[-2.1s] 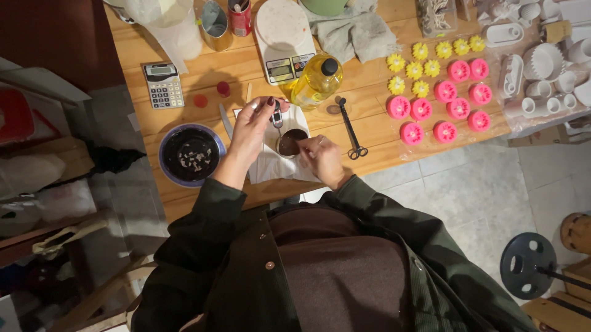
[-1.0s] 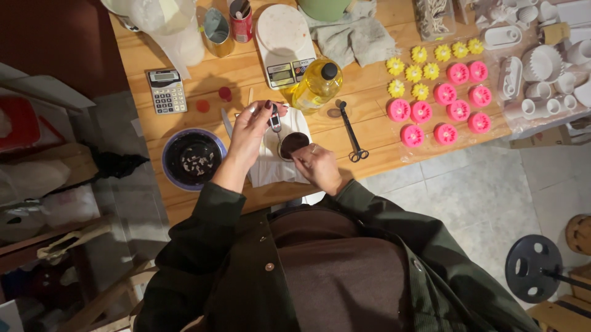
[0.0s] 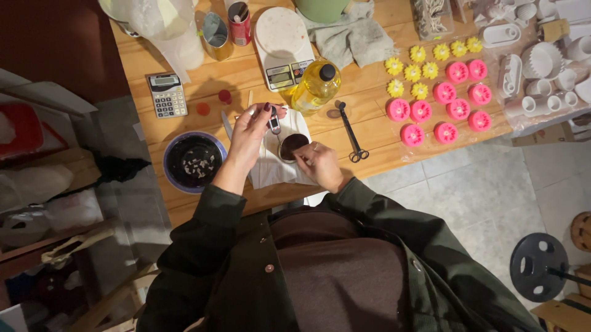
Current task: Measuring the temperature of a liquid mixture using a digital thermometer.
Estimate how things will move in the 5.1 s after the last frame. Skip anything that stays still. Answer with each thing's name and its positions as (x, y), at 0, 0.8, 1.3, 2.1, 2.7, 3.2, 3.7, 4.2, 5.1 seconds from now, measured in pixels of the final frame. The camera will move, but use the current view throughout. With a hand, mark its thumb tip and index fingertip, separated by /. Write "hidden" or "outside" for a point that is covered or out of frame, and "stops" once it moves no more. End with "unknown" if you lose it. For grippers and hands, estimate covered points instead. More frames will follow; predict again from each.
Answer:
right hand: (298, 157)/(297, 153) (302, 147)/(301, 142) (303, 146)/(302, 140) (302, 152)/(301, 148) (298, 156)/(297, 152) (299, 154)/(298, 150) (299, 153)/(298, 149) (296, 150)/(296, 146) (297, 143)/(297, 139)

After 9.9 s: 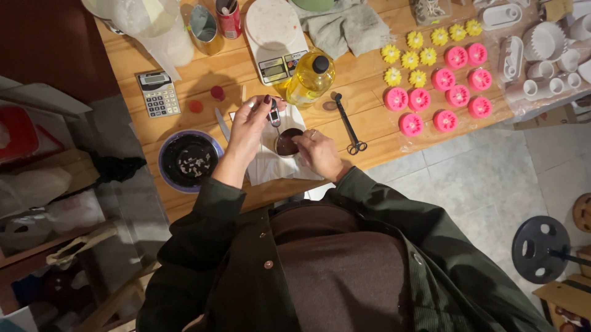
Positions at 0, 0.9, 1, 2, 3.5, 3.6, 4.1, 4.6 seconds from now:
digital probe thermometer: (274, 115) (274, 117) (273, 117) (270, 119) (278, 130) (279, 133) (284, 136) (284, 137)
left hand: (267, 100)/(275, 102) (267, 101)/(276, 102) (266, 101)/(274, 103) (263, 102)/(273, 105) (272, 124)/(281, 121) (274, 127)/(282, 125) (280, 130)/(289, 130) (280, 131)/(289, 130)

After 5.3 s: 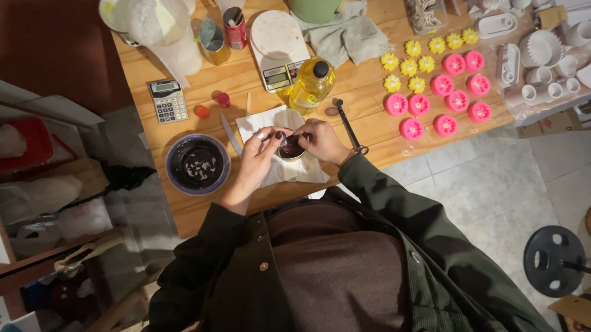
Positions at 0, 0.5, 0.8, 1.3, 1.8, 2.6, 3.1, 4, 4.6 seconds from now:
digital probe thermometer: (283, 140) (282, 141) (282, 141) (280, 141) (279, 142) (280, 141) (280, 137) (286, 124) (290, 118)
wooden stirring stick: (295, 139) (293, 142) (292, 144) (298, 140) (296, 140) (294, 143) (296, 143) (304, 148) (305, 143)
left hand: (279, 135)/(288, 133) (279, 134)/(288, 133) (279, 135)/(287, 134) (277, 134)/(285, 132) (276, 135)/(285, 132) (276, 134)/(285, 133) (275, 130)/(283, 128) (280, 111)/(286, 107) (285, 106)/(291, 100)
right hand: (301, 139)/(297, 134) (300, 142)/(297, 138) (299, 145)/(293, 142) (302, 140)/(301, 137) (303, 142)/(298, 137) (302, 145)/(299, 140) (304, 145)/(300, 140) (309, 151)/(306, 146) (313, 142)/(310, 139)

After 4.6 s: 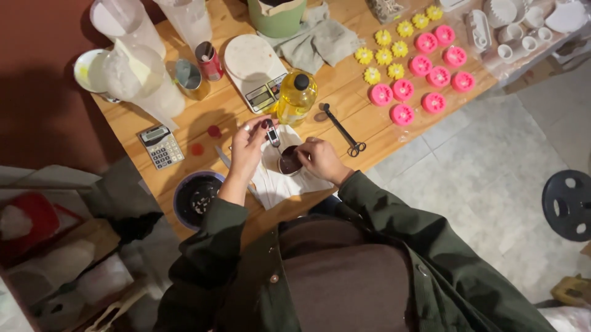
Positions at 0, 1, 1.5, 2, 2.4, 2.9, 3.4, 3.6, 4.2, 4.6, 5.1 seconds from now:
right hand: (301, 152)/(298, 150) (300, 158)/(297, 155) (299, 160)/(296, 156) (298, 160)/(295, 157) (299, 157)/(295, 153) (301, 160)/(299, 155) (301, 160)/(297, 156) (299, 165)/(296, 162) (302, 159)/(298, 154) (300, 162)/(297, 159) (300, 163)/(298, 159)

